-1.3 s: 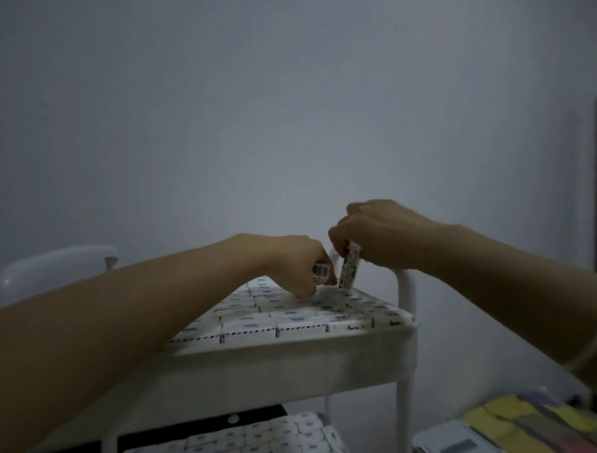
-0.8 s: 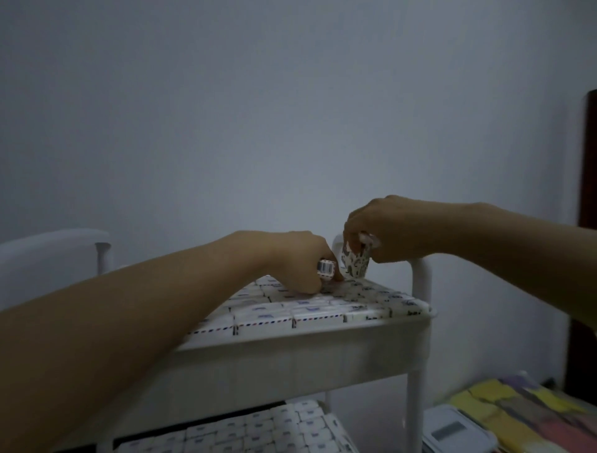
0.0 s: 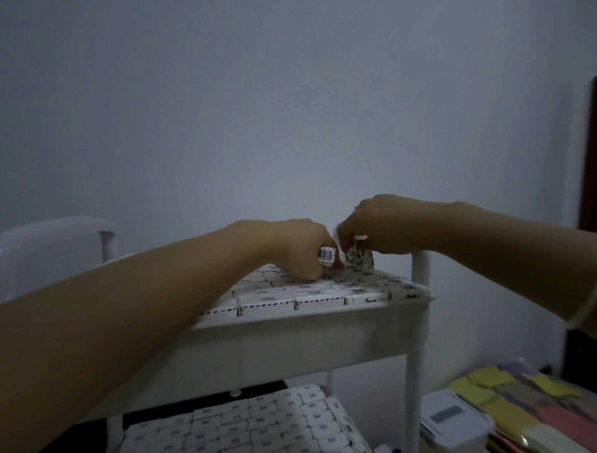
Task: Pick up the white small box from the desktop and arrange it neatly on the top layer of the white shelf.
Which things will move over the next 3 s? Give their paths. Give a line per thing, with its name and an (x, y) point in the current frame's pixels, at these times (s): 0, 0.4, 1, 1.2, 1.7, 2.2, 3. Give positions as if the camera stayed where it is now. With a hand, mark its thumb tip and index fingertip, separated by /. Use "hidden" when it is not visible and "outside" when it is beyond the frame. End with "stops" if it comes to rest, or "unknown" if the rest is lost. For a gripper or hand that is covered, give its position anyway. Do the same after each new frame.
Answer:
small white box with striped edge: (326, 255) (326, 254) (327, 232) (333, 240) (379, 236) (381, 251) (380, 257)
left hand: (315, 266)/(334, 265) (318, 267)/(337, 254) (328, 236)/(333, 211) (330, 238)/(340, 212) (366, 268)/(376, 263) (367, 276)/(369, 273) (367, 276)/(367, 276)
right hand: (358, 244)/(341, 248) (358, 249)/(358, 246) (346, 246)/(328, 190) (348, 252)/(334, 210) (383, 225)/(350, 184) (382, 242)/(352, 224) (378, 245)/(383, 230)

